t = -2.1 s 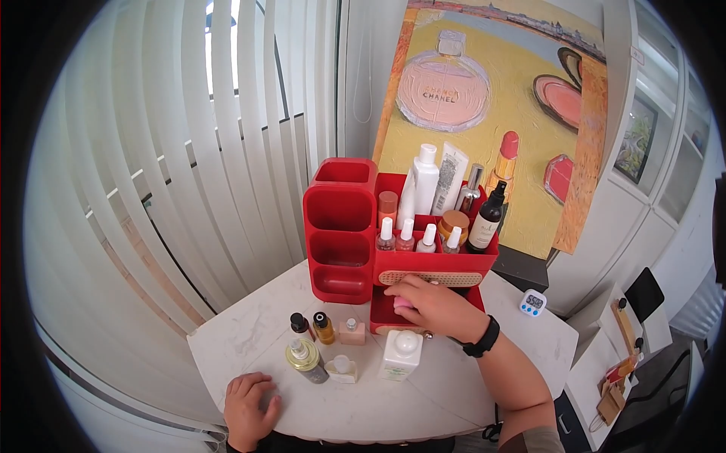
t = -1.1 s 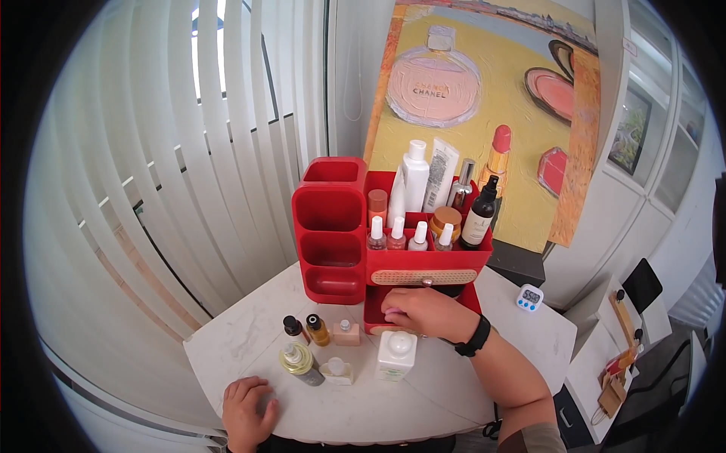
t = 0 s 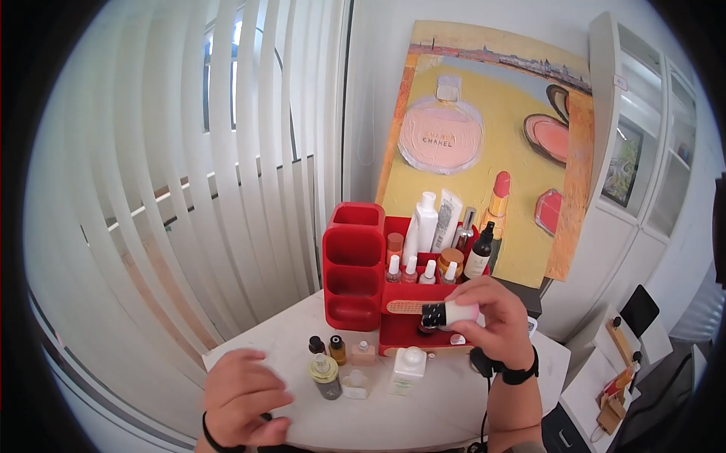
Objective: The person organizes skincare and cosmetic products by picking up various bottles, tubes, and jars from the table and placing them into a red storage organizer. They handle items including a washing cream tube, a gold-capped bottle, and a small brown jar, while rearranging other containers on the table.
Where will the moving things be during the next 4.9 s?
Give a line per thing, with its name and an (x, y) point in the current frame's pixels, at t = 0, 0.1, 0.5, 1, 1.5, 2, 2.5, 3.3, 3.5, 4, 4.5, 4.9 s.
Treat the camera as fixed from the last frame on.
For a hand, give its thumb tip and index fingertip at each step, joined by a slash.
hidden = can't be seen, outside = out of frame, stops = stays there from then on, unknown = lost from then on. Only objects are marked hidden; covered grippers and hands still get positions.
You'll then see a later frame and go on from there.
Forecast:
pink-tipped makeup brush with black handle: (450, 314) (437, 331) (452, 304) (466, 285) (430, 312) (449, 315) (480, 319) (516, 305) (518, 305) (512, 308) (506, 306) (471, 309)
small clear bottle with pale yellow liquid: (355, 385) (355, 385) (355, 385) (355, 385) (355, 385) (355, 385) (345, 365) (322, 315) (271, 294) (285, 320) stops
left hand: (291, 412)/(284, 394) (320, 379)/(315, 362) (317, 338)/(316, 315) (318, 365)/(317, 333) (332, 391)/(314, 352) (308, 398)/(291, 364) (356, 379)/(364, 369) (291, 326)/(306, 309) (261, 293)/(265, 280) (284, 314)/(285, 303) (276, 318)/(276, 292) (334, 395)/(322, 355)
right hand: (451, 327)/(456, 301) (437, 344)/(441, 316) (453, 310)/(461, 275) (467, 286)/(482, 238) (430, 321)/(431, 296) (457, 306)/(452, 288) (501, 289)/(478, 281) (542, 282)/(517, 272) (544, 283)/(516, 274) (540, 287)/(513, 278) (536, 288)/(511, 282) (496, 292)/(484, 288)

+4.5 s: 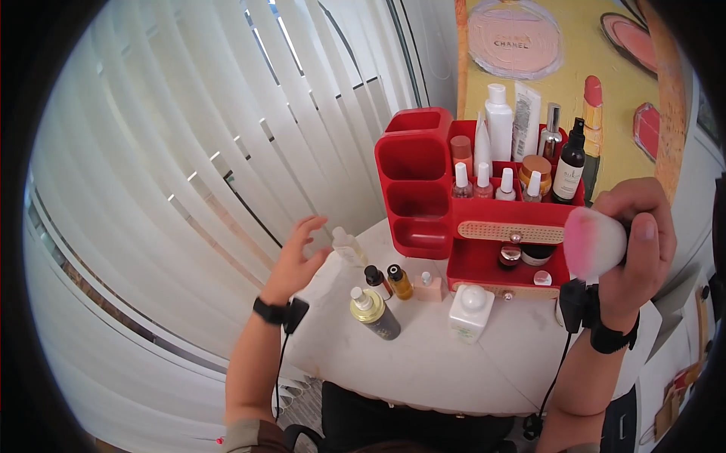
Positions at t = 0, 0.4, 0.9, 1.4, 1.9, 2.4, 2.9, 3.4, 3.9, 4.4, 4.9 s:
pink-tipped makeup brush with black handle: (598, 243) (542, 240) (475, 259) (436, 268) (440, 268) (401, 288) (431, 289) (396, 287) (417, 283) (427, 270) (417, 280)
dark pump bottle with gold collar: (374, 314) (374, 314) (405, 322) (412, 318) (410, 312) (395, 306) (400, 298) (396, 291) (398, 299) (397, 298) (402, 289)
left hand: (326, 249)/(325, 221) (377, 340)/(369, 291) (400, 352)/(416, 302) (409, 347)/(424, 294) (413, 341)/(416, 285) (410, 331)/(409, 273) (410, 326)/(404, 271) (406, 325)/(402, 260) (408, 333)/(403, 270) (403, 330)/(393, 268) (409, 320)/(401, 262)
right hand: (645, 216)/(607, 201) (581, 214)/(564, 207) (467, 271)/(475, 234) (430, 280)/(439, 254) (430, 289)/(437, 249) (410, 303)/(402, 274) (437, 302)/(438, 275) (402, 306)/(396, 262) (423, 297)/(425, 267) (434, 286)/(436, 257) (419, 301)/(421, 268)

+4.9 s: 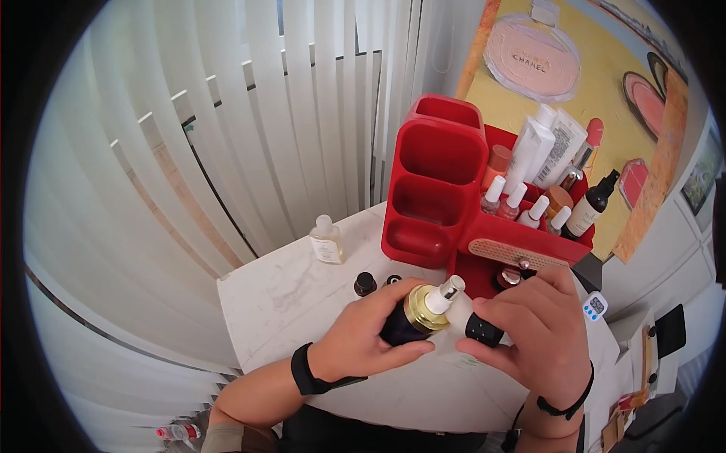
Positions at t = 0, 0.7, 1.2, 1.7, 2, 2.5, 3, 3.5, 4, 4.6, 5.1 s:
pink-tipped makeup brush with black handle: (471, 320) (459, 339) (470, 318) (481, 310) (508, 299) (504, 296) (497, 311) (482, 315) (487, 321) (488, 332) (545, 270)
dark pump bottle with gold collar: (417, 314) (423, 321) (427, 343) (430, 340) (433, 336) (434, 342) (437, 347) (436, 347) (432, 339) (424, 313) (419, 315)
left hand: (427, 353)/(424, 284) (422, 352)/(433, 284) (429, 357)/(449, 304) (426, 356)/(448, 300) (423, 355)/(448, 301) (424, 359)/(454, 308) (424, 360)/(455, 313) (423, 361)/(451, 313) (427, 355)/(442, 304) (429, 348)/(429, 280) (429, 344)/(429, 283)
right hand: (465, 342)/(485, 310) (457, 358)/(472, 324) (467, 334)/(483, 304) (480, 333)/(493, 291) (496, 323)/(517, 277) (496, 322)/(509, 280) (493, 326)/(503, 284) (492, 334)/(488, 296) (500, 341)/(490, 309) (499, 348)/(492, 317) (537, 293)/(557, 254)

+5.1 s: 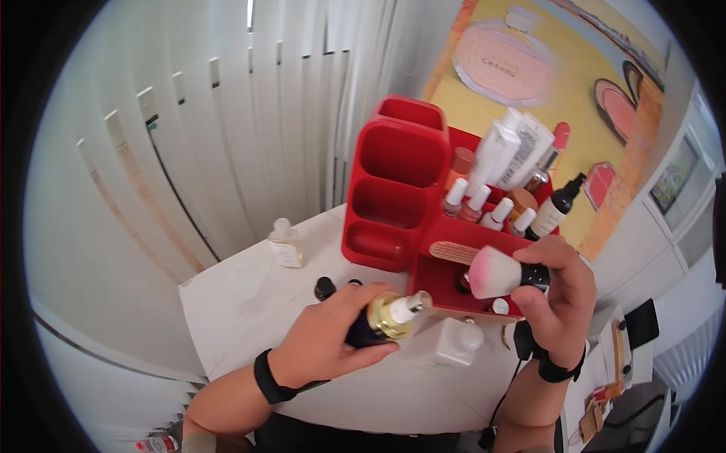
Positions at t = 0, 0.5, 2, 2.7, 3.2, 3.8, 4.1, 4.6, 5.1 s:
pink-tipped makeup brush with black handle: (509, 274) (658, 301) (548, 291) (541, 297) stops
left hand: (393, 350)/(389, 288) (385, 344)/(379, 286) (388, 354)/(379, 296) (388, 351)/(377, 296) (392, 355)/(379, 302) stops
right hand: (501, 297)/(521, 257) (614, 313)/(648, 285) (538, 295)/(551, 275) (532, 301)/(536, 288) (530, 303)/(534, 288) (530, 302)/(534, 287) (530, 302)/(535, 284) (531, 300)/(536, 282) (550, 284)/(542, 281)

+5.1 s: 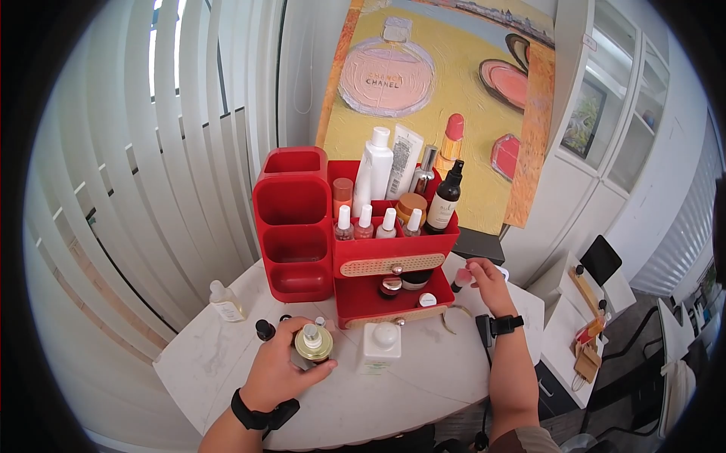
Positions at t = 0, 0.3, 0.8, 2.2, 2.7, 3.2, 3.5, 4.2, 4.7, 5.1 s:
white square bottle with round cap: (381, 345) (381, 345) (381, 345) (374, 334) stops
left hand: (333, 367)/(309, 325) (332, 369)/(309, 327) (334, 367)/(312, 324) (338, 370)/(325, 325) (338, 371)/(328, 328) (340, 374)/(330, 330) (335, 374)/(328, 333) (339, 373)/(319, 322) (339, 372)/(323, 321) (343, 374)/(331, 327)
right hand: (471, 265)/(466, 264) (495, 252)/(487, 267) (488, 274)/(488, 287) (375, 357)/(371, 307) stops

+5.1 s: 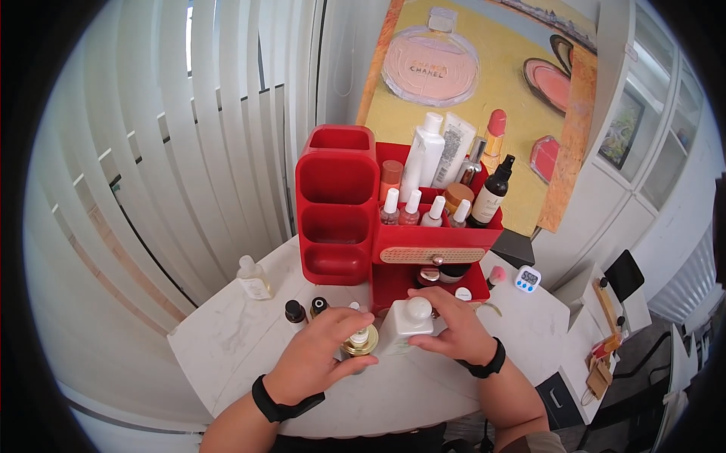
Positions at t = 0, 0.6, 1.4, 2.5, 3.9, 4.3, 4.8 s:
dark pump bottle with gold collar: (358, 342) (361, 346) (362, 347) (368, 349) (361, 392) stops
white square bottle with round cap: (407, 324) (407, 323) (403, 329) (400, 332) (399, 350) stops
small brown bottle with black cap and white label: (296, 315) (296, 315) (296, 315) (296, 315) (295, 322) (256, 324) (399, 337)
left hand: (375, 365)/(371, 315) (377, 369)/(376, 320) (380, 372)/(370, 324) (371, 363)/(368, 311) (303, 328)/(292, 304) (261, 323)/(261, 290) (425, 353)/(414, 291)
right hand: (408, 345)/(411, 293) (408, 345)/(410, 293) (402, 356)/(401, 303) (396, 359)/(394, 305) (424, 352)/(410, 298) (469, 322)/(461, 283) (497, 348)/(517, 292)

